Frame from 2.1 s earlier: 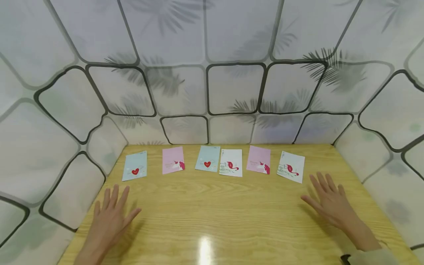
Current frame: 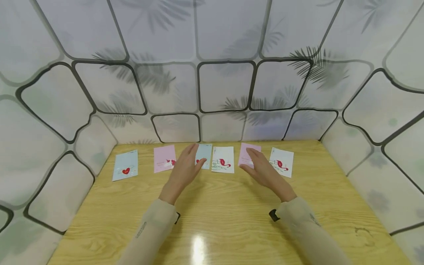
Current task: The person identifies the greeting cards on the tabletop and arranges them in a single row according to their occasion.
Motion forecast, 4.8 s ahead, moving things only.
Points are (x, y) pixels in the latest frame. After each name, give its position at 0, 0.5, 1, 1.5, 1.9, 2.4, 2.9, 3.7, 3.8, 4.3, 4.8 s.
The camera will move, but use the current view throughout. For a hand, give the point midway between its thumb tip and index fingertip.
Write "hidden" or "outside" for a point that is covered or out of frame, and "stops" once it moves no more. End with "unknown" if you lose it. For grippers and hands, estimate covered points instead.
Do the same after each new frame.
white flamingo greeting card: (223, 160) (223, 160) (223, 160) (225, 159) (224, 159) (224, 159) (224, 160) (225, 163) (224, 165) (222, 167) (216, 171)
left hand: (202, 152) (211, 147) (216, 147) (219, 152) (219, 154) (218, 152) (216, 149) (218, 146) (218, 146) (215, 145) (209, 146)
right hand: (244, 157) (238, 153) (232, 151) (230, 151) (229, 150) (228, 149) (230, 149) (235, 151) (235, 151) (234, 150) (229, 150)

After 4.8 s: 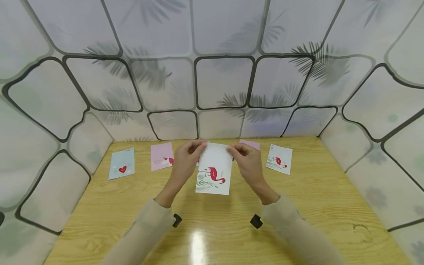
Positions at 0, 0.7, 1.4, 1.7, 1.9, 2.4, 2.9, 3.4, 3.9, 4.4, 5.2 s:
white flamingo greeting card: (215, 169) (190, 184) (157, 202) (147, 207) (140, 209) (128, 215) (126, 217) (126, 220) stops
left hand: (207, 144) (182, 158) (152, 174) (142, 177) (135, 181) (122, 189) (120, 193) (120, 199) (121, 201) (120, 201) (123, 183)
right hand: (227, 148) (203, 163) (174, 181) (163, 185) (156, 188) (143, 194) (140, 198) (143, 199) (142, 198) (141, 197) (163, 178)

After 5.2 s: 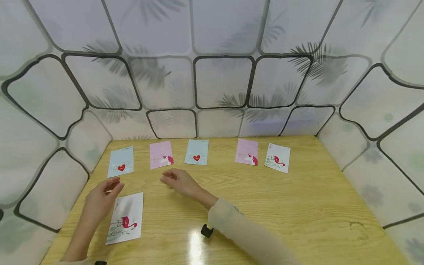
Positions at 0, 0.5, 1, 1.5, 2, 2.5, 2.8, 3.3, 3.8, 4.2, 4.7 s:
left hand: (122, 180) (141, 168) (162, 158) (185, 151) (208, 147) (224, 143) (230, 135) (246, 141) (258, 151) (262, 157) (264, 160)
right hand: (162, 176) (184, 163) (203, 156) (226, 150) (247, 150) (268, 148) (279, 146) (290, 149) (289, 155) (287, 161) (284, 162)

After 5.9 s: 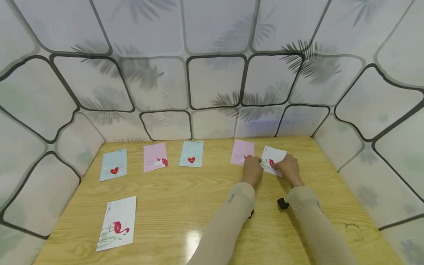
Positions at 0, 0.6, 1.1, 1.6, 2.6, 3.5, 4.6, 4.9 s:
white flamingo greeting card: (272, 160) (271, 157) (278, 155) (274, 155) (253, 170) (246, 174) (201, 204) (191, 207)
left hand: (261, 164) (259, 165) (263, 161) (260, 157) (245, 145) (240, 149) (197, 175) (187, 178)
right hand: (277, 165) (280, 161) (281, 162) (280, 158) (261, 170) (260, 154) (215, 178) (205, 181)

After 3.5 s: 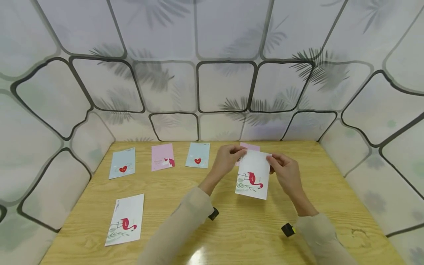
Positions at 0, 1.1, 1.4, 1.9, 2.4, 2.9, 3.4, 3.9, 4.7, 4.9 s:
white flamingo greeting card: (254, 174) (209, 203) (199, 207) (177, 205) (163, 200) (164, 207) (159, 210) (159, 212) (161, 216) (160, 217)
left hand: (246, 151) (204, 176) (193, 179) (173, 176) (159, 174) (156, 183) (153, 189) (152, 191) (154, 194) (153, 194)
right hand: (266, 157) (221, 179) (211, 182) (190, 179) (177, 176) (174, 183) (171, 188) (171, 189) (173, 192) (173, 193)

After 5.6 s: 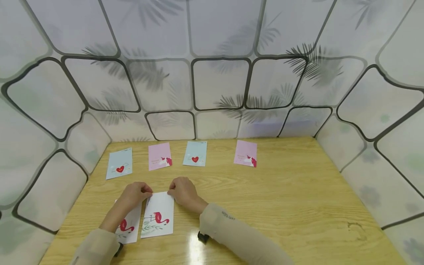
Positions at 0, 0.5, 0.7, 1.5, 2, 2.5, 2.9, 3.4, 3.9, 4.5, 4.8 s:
left hand: (152, 194) (152, 192) (152, 189) (169, 172) (192, 159) (213, 145) (225, 142) (235, 147) (237, 154) stops
right hand: (169, 191) (169, 189) (170, 187) (204, 167) (227, 156) (244, 147) (251, 143) (251, 144) (250, 148) (254, 146) (256, 146)

